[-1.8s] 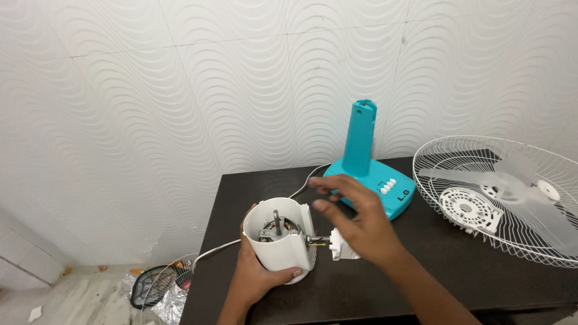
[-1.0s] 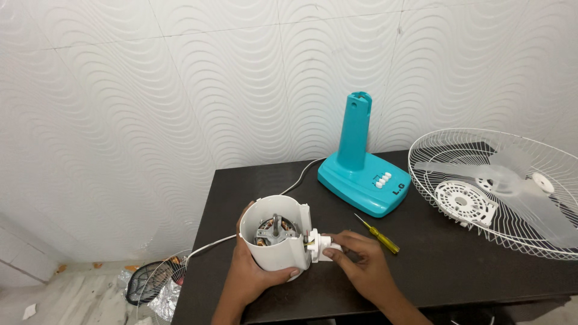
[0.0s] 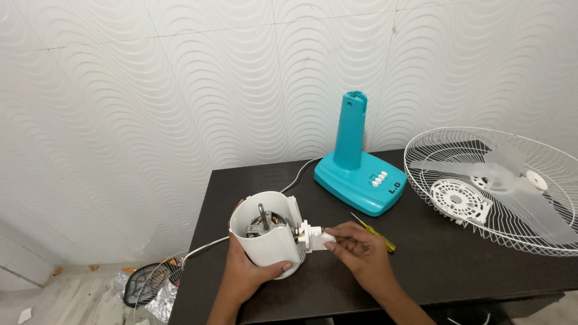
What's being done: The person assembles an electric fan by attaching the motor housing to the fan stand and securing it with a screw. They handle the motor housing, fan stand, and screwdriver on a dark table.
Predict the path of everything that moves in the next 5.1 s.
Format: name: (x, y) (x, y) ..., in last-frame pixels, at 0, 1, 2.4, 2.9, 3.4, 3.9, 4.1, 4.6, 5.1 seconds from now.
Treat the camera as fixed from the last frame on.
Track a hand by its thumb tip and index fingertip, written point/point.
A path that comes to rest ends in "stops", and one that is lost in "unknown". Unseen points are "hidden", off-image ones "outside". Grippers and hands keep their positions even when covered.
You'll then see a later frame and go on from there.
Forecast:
white fan motor housing: (267, 234) (261, 236) (301, 218) (307, 221) (308, 219) (311, 220) (311, 221) (315, 221) (310, 234)
round white vented motor cover: (460, 200) (460, 200) (452, 195) (458, 167) (406, 198) (377, 187) (369, 191) (360, 174) (324, 199)
white plastic neck joint: (315, 237) (310, 242) (349, 217) (355, 222) (355, 223) (358, 222) (360, 228) (363, 227) (361, 232)
left hand: (289, 265)/(245, 203) (285, 258)/(235, 206) (328, 243)/(277, 200) (332, 250)/(280, 199) (334, 248)/(283, 200) (336, 248)/(273, 198) (336, 248)/(270, 197) (339, 249)/(278, 197) (339, 249)/(281, 197)
right hand: (330, 246)/(327, 232) (330, 250)/(323, 236) (448, 215)/(454, 188) (438, 195)/(493, 129) (447, 205)/(384, 170) (388, 188)/(376, 178) (388, 185)/(382, 171) (406, 178)/(365, 160) (335, 213)/(328, 190)

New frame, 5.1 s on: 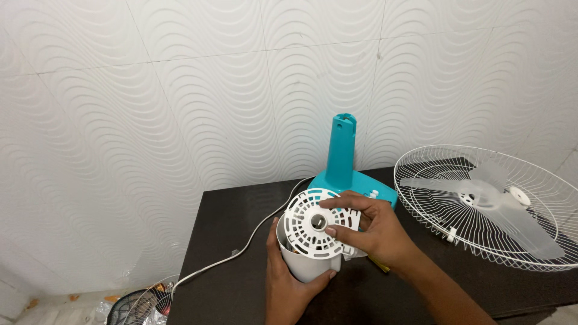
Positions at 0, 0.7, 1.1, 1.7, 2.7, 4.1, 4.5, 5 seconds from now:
white fan motor housing: (305, 255) (306, 244) (311, 245) (320, 248) (314, 251) (301, 246) stops
round white vented motor cover: (320, 223) (389, 248) (401, 251) (401, 251) (401, 251) (401, 251) (401, 251) (414, 244)
white plastic neck joint: (355, 252) (354, 250) (357, 254) hidden hidden (376, 270) (374, 220) (403, 220)
left hand: (334, 269)/(275, 218) (329, 270)/(281, 219) (330, 274)/(283, 221) (329, 278)/(300, 228) (288, 265)/(290, 253) (270, 277)/(281, 263) (260, 277)/(271, 262) (261, 275)/(270, 260)
right hand: (330, 234)/(322, 210) (400, 244)/(397, 231) (336, 248)/(325, 234) (334, 247)/(331, 238) (326, 223)/(324, 228) (368, 283)/(376, 252) (370, 235)/(376, 212) (394, 257)/(407, 236)

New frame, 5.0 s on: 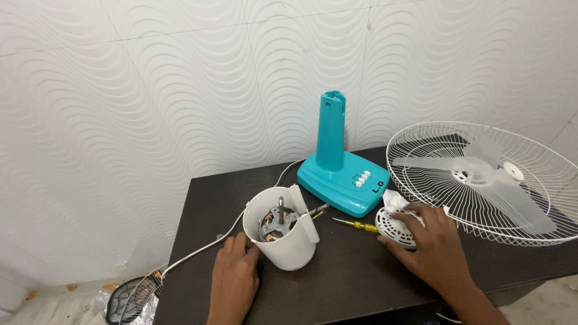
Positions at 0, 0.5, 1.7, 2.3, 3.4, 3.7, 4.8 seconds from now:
white fan motor housing: (281, 227) (281, 227) (281, 227) (281, 227) (280, 245) (285, 243) (282, 240)
round white vented motor cover: (397, 227) (386, 222) (339, 251) (244, 220) (285, 247) (304, 255) (307, 252)
left hand: (251, 263)/(260, 248) (250, 262)/(259, 245) (250, 259)/(259, 241) (251, 259)/(260, 242) (298, 276)/(272, 224) (321, 270)/(293, 210) (314, 265)/(283, 211)
right hand: (385, 240)/(398, 218) (401, 225)/(407, 218) (347, 273)/(343, 224) (281, 248)/(280, 173) (317, 272)/(302, 213) (325, 282)/(314, 220) (337, 282)/(318, 226)

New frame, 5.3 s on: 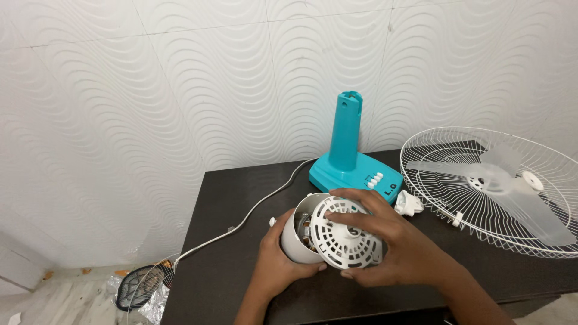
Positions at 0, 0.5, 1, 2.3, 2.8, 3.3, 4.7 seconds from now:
white fan motor housing: (303, 231) (305, 247) (302, 245) (303, 243) (295, 241) (291, 239) (297, 233)
round white vented motor cover: (345, 233) (334, 229) (337, 227) (335, 245) (327, 241) (321, 235) (317, 230)
left hand: (325, 268)/(305, 210) (324, 283)/(308, 216) (324, 282)/(312, 218) (324, 270)/(302, 213) (327, 265)/(295, 209) (310, 278)/(292, 206) (299, 255)/(291, 205)
right hand: (351, 279)/(327, 219) (338, 274)/(312, 215) (337, 269)/(316, 214) (334, 290)/(321, 239) (328, 289)/(309, 237) (326, 278)/(302, 230) (316, 273)/(298, 227)

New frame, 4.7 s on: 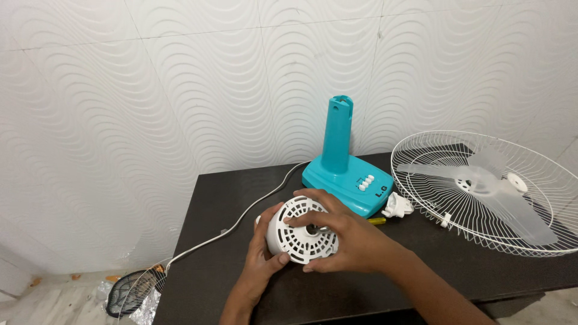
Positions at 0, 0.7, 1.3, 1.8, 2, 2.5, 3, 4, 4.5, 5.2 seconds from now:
white fan motor housing: (285, 233) (284, 234) (285, 238) (284, 237) (287, 231) (287, 227) (289, 230) (293, 227) (295, 228) (300, 229)
round white vented motor cover: (307, 231) (308, 234) (307, 238) (306, 236) (307, 225) (301, 217) (293, 204) (297, 205) (301, 215) (311, 222)
left hand: (290, 256)/(283, 207) (309, 278)/(281, 210) (293, 271)/(279, 210) (304, 270)/(276, 209) (285, 251)/(270, 209) (305, 260)/(266, 208) (285, 233)/(267, 213) (299, 250)/(266, 212) (315, 259)/(273, 213) (321, 266)/(280, 208)
right hand: (307, 274)/(289, 228) (310, 275)/(296, 206) (307, 279)/(296, 211) (306, 279)/(308, 193) (305, 265)/(333, 194) (302, 254)/(315, 194) (311, 248)/(318, 200) (316, 251)/(323, 227) (311, 258)/(309, 243) (327, 251)/(317, 251)

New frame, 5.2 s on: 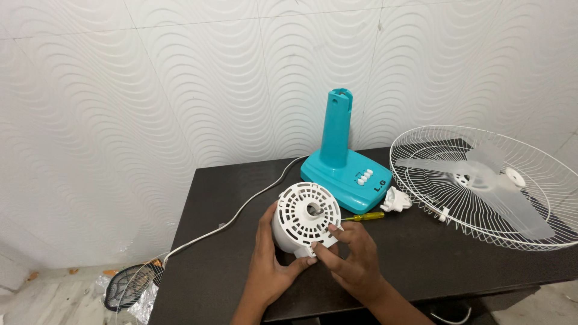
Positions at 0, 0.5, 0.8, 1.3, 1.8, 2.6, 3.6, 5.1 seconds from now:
round white vented motor cover: (309, 216) (304, 217) (292, 210) (302, 216) (304, 219) (289, 214) (293, 214) (304, 219)
left hand: (319, 260)/(279, 202) (311, 260)/(274, 203) (307, 250)/(268, 201) (304, 254)/(271, 201) (307, 256)/(275, 198) (296, 249)/(265, 200) (298, 251)/(268, 198) (311, 249)/(267, 205)
right hand: (325, 246)/(315, 245) (314, 252)/(309, 246) (321, 257)/(303, 238) (308, 244)/(315, 203) (306, 251)/(310, 205) (325, 226)/(309, 207) (320, 224)/(308, 202) (321, 248)/(310, 249)

